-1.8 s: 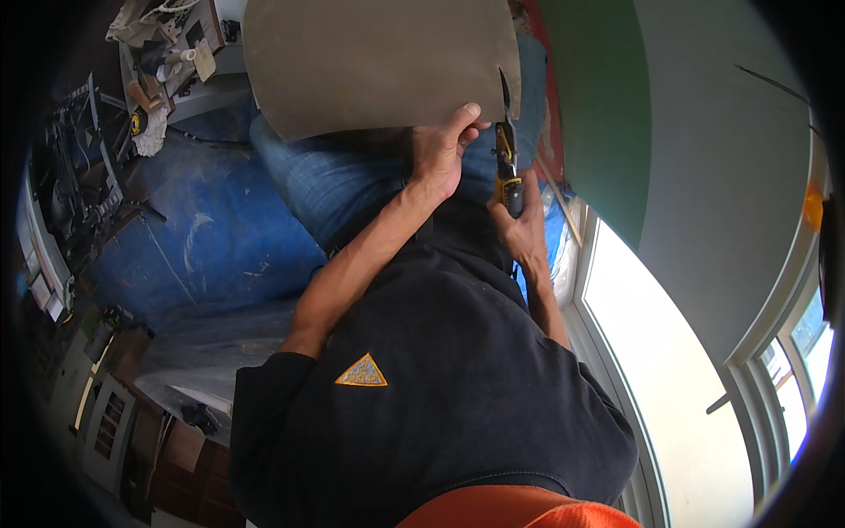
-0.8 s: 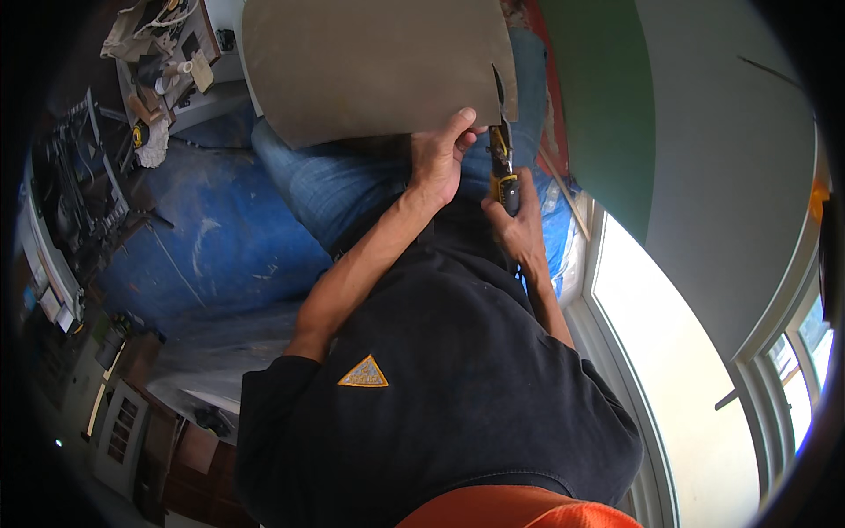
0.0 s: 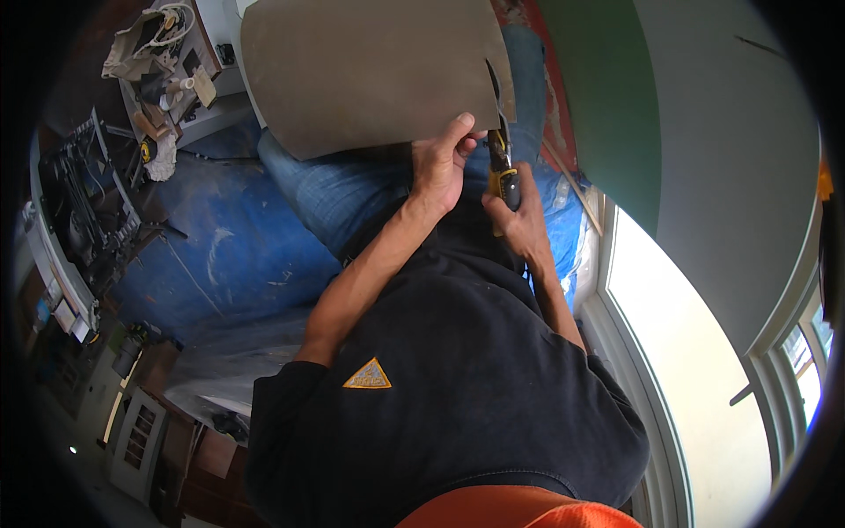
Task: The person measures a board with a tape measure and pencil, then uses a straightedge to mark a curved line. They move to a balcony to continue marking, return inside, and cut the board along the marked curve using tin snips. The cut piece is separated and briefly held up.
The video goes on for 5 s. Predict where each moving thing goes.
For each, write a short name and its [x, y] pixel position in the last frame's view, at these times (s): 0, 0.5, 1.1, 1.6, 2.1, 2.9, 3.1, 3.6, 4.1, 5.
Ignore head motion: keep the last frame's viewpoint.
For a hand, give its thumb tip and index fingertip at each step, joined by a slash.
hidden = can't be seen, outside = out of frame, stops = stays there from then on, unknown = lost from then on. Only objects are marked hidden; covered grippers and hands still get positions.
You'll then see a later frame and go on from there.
left hand: [469, 120]/[461, 113] [469, 121]/[459, 113] [462, 125]/[460, 115] [442, 129]/[456, 83] [441, 132]/[471, 91] [447, 138]/[481, 99] [444, 139]/[479, 99] unknown

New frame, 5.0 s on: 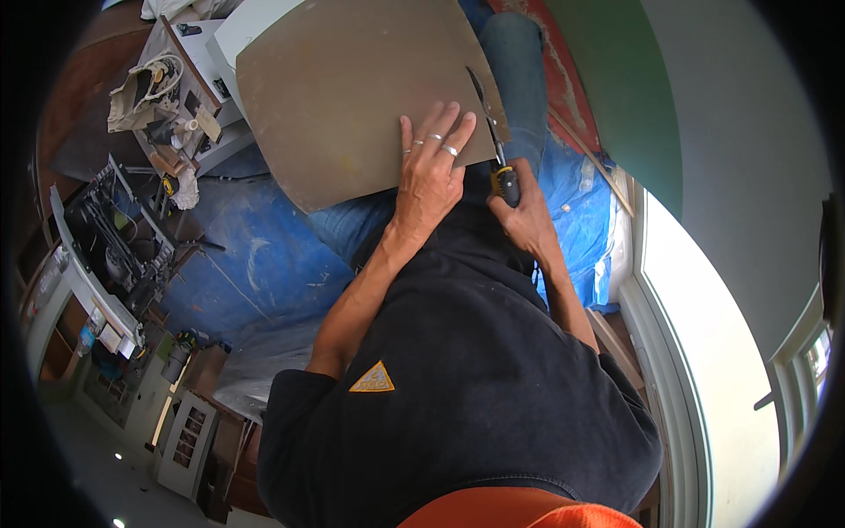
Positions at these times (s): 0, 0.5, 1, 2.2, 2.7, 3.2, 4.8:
brown laminate sheet: [368, 96] [368, 97] [368, 99] [363, 100] [360, 102] [359, 102] [352, 110]
yellow and black tin snips: [496, 143] [496, 139] [496, 137] [493, 131] [490, 124] [487, 124] [482, 118]
right hand: [493, 198]/[503, 172] [492, 196]/[502, 170] [493, 194]/[503, 168] [491, 187]/[502, 163] [490, 182]/[501, 159] [486, 181]/[495, 157] [478, 171]/[490, 147]

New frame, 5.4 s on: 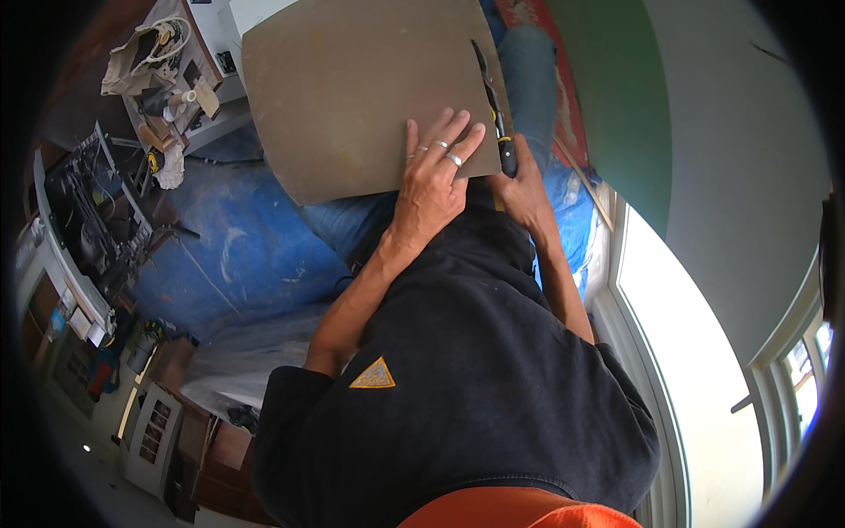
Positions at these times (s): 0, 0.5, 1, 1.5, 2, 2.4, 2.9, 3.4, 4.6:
yellow and black tin snips: [496, 114] [494, 114] [492, 115] [489, 112] [488, 108] [485, 104] [484, 102] [480, 99] [473, 92]
left hand: [460, 167]/[482, 127] [452, 169]/[478, 132] [450, 170]/[476, 132] [450, 172]/[475, 135] [448, 172]/[474, 136] [448, 172]/[472, 137] [447, 174]/[471, 138] [444, 177]/[469, 139] [442, 178]/[463, 144]
right hand: [484, 161]/[498, 147] [487, 161]/[499, 144] [484, 162]/[494, 146] [480, 159]/[491, 143] [477, 154]/[487, 138] [477, 147]/[486, 133] [473, 145]/[481, 131] [468, 141]/[478, 123] [460, 136]/[468, 119]

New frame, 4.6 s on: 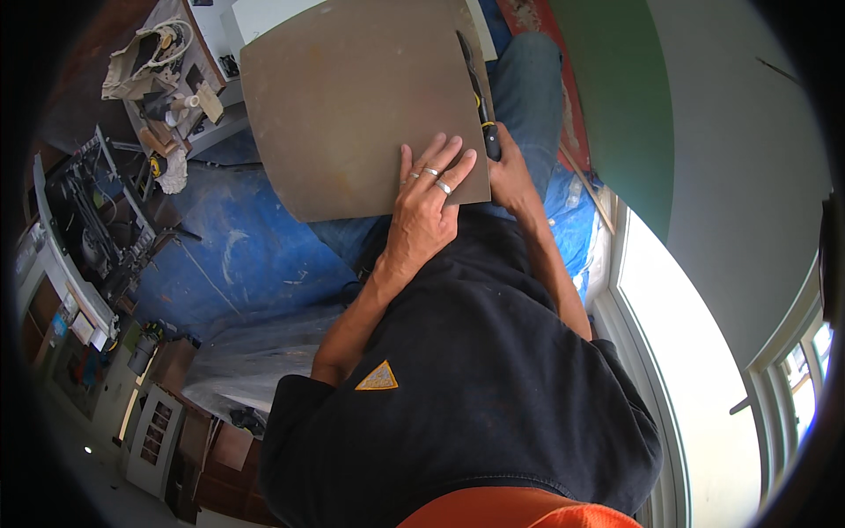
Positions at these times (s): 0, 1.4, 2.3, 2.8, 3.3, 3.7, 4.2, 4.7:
brown laminate sheet: [364, 104] [359, 104] [356, 106] [356, 108] [355, 111] [355, 113] stops
yellow and black tin snips: [481, 102] [472, 95] [469, 91] [468, 90] [466, 88] [465, 85] stops
left hand: [450, 189]/[471, 155] [441, 192]/[466, 159] [430, 202]/[463, 161] unknown
right hand: [468, 145]/[475, 128] [458, 138]/[466, 122] [451, 132]/[460, 111] [451, 131]/[462, 113] [452, 130]/[462, 114] [447, 127]/[459, 107] stops

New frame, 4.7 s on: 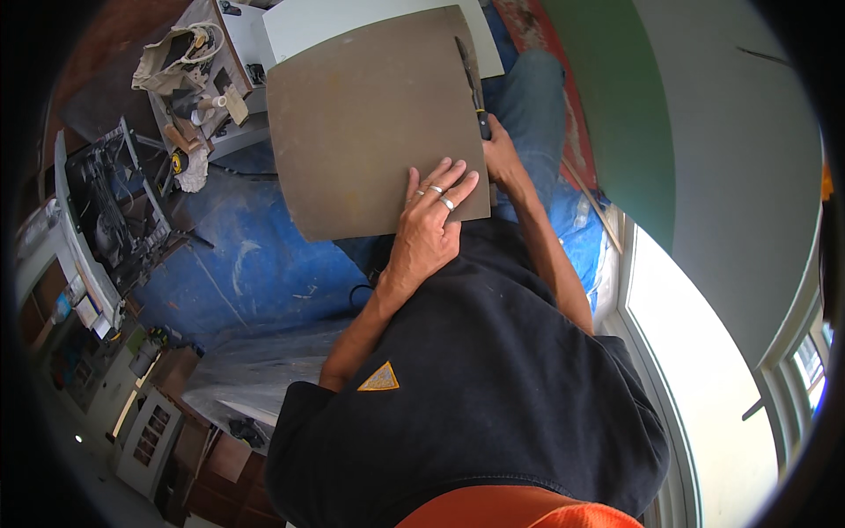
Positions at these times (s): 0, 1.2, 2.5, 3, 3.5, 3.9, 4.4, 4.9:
yellow and black tin snips: [475, 94] [474, 88] [476, 69] [470, 77] stops
left hand: [444, 215]/[473, 177] [443, 219]/[474, 180] [443, 218]/[460, 169] [419, 201]/[437, 159] [411, 207]/[446, 167] [416, 212]/[452, 169] unknown
right hand: [458, 132]/[470, 118] [462, 124]/[469, 113] [456, 104]/[468, 95] stops

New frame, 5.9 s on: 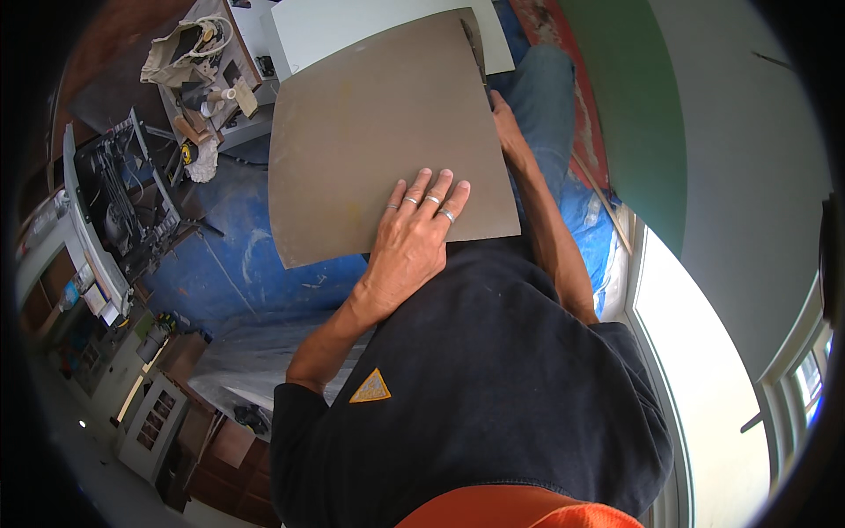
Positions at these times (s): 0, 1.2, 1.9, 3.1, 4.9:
brown laminate sheet: [388, 136] hidden [390, 151] [370, 148] [155, 120]
yellow and black tin snips: [481, 69] [480, 67] [480, 66] [481, 74] [455, 4]
right hand: [464, 101]/[479, 94] [458, 100]/[480, 85] [459, 93]/[477, 83] [474, 103]/[476, 88] [452, 38]/[465, 20]

